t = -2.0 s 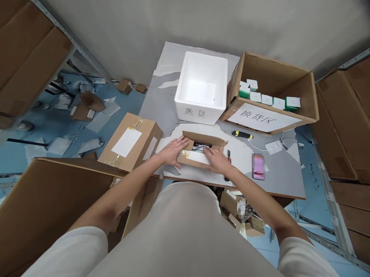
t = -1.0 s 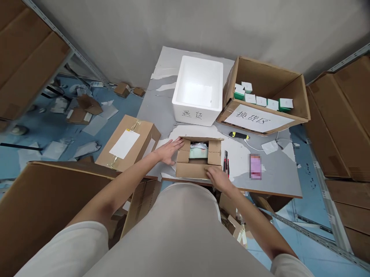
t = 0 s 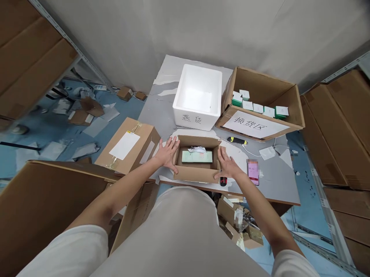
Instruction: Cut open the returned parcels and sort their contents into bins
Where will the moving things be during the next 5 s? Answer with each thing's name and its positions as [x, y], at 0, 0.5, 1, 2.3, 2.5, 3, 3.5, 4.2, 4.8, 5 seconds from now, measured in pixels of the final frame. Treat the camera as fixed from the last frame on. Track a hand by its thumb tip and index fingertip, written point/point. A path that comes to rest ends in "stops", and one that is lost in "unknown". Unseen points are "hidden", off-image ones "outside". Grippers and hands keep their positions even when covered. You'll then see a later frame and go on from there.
small cardboard parcel with paper stuffing: [197, 159] [199, 159] [198, 162] [200, 133] stops
green and white product box: [197, 157] [201, 157] [199, 155] [202, 169] [202, 168] [201, 166] [196, 167] stops
left hand: [177, 173]/[180, 142] [178, 171]/[179, 142] [179, 173]/[180, 144] [198, 178]/[204, 160] [199, 175]/[203, 160] [188, 170]/[189, 162] [192, 177]/[193, 157] [193, 177]/[195, 161] [193, 175]/[195, 159] [190, 174]/[195, 158]
right hand: [214, 176]/[217, 150] [184, 159]/[181, 157] [200, 161]/[200, 152] [201, 177]/[203, 161] [200, 179]/[209, 160] [214, 173]/[221, 163] [198, 175]/[195, 164] [196, 176]/[198, 163] [199, 177]/[198, 175] [198, 189]/[193, 188]

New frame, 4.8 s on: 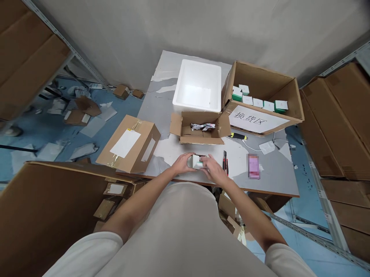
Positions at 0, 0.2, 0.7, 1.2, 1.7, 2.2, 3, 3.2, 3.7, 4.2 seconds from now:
green and white product box: [198, 162] [199, 164] [200, 165] [199, 165] [198, 166] [197, 166] [200, 178] stops
pink bottle with silver cap: hidden hidden [199, 162] [199, 162] [197, 162] [198, 162] [205, 148] [206, 147] [209, 147] [212, 149]
left hand: [195, 171]/[197, 155] [192, 169]/[196, 154] [203, 173]/[200, 158] [201, 175]/[197, 153] [198, 170]/[197, 155] [198, 168]/[197, 155] [196, 168]/[199, 160] [195, 165]/[198, 158] [205, 171]/[200, 156] [196, 165]/[205, 165]
right hand: [201, 172]/[200, 170] [201, 184]/[196, 182] [201, 171]/[200, 159] [204, 167]/[202, 162] [196, 165]/[201, 160] [199, 166]/[201, 158] [223, 125]/[215, 124] [224, 126]/[217, 124] [220, 129]/[222, 126] [229, 127]/[223, 126]

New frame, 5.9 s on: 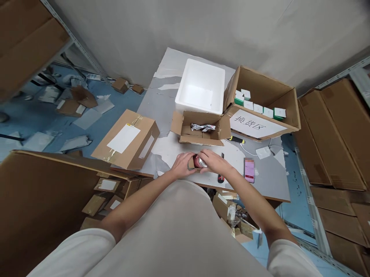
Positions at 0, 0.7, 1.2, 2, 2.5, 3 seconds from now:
small cardboard parcel with paper stuffing: [201, 129] [201, 129] [201, 129] [201, 129] [199, 132] [198, 135]
green and white product box: [195, 164] [199, 166] [201, 165] [199, 163] [203, 164] [294, 84]
left hand: [197, 170]/[197, 155] [193, 173]/[192, 154] [194, 170]/[197, 161] [194, 172]/[197, 160] [187, 141]/[183, 134] [185, 143]/[184, 136]
right hand: [199, 173]/[196, 158] [206, 166]/[211, 153] [204, 175]/[203, 164] [200, 174]/[200, 160] [205, 173]/[206, 163] [297, 88]/[312, 85]

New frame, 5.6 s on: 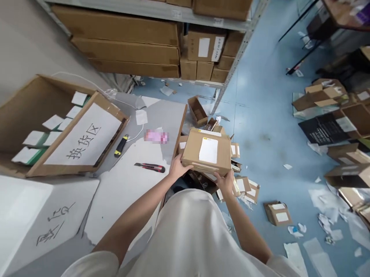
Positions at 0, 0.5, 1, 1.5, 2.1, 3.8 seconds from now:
small cardboard parcel with paper stuffing: [208, 152] [216, 151] [219, 156] [205, 156] hidden hidden
taped cardboard parcel with white labels: outside outside outside outside outside [129, 203]
left hand: [191, 166]/[186, 152] [196, 155]/[198, 151] [196, 153]/[201, 142] [163, 166]/[163, 157] outside [117, 253]/[98, 259]

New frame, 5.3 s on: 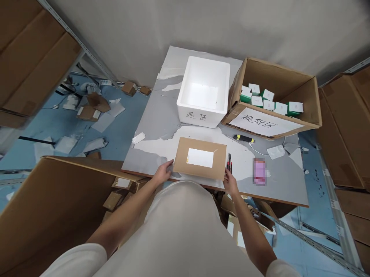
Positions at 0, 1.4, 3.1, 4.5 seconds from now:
red and black utility knife: [230, 163] [230, 163] hidden [246, 156]
left hand: [173, 170]/[174, 160] [173, 168]/[176, 161] [177, 168]/[177, 166] [189, 169]/[193, 162]
right hand: [222, 176]/[222, 167] [218, 179]/[219, 170] [222, 171]/[222, 170] [241, 161]/[246, 156]

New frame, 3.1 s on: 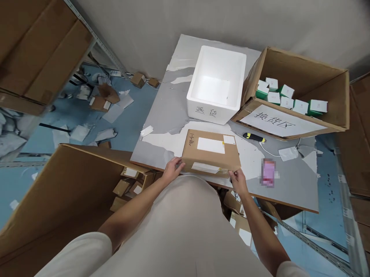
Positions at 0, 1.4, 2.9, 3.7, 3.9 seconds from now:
red and black utility knife: hidden [257, 157] [248, 159] [247, 169] [248, 170]
left hand: [184, 164]/[184, 161] [197, 165]/[200, 159] [197, 165]/[201, 158] [207, 170]/[208, 142] [207, 168]/[207, 143]
right hand: [230, 170]/[229, 169] [251, 161]/[256, 157] [259, 164]/[241, 155] [249, 172]/[247, 161] [250, 173]/[248, 161]

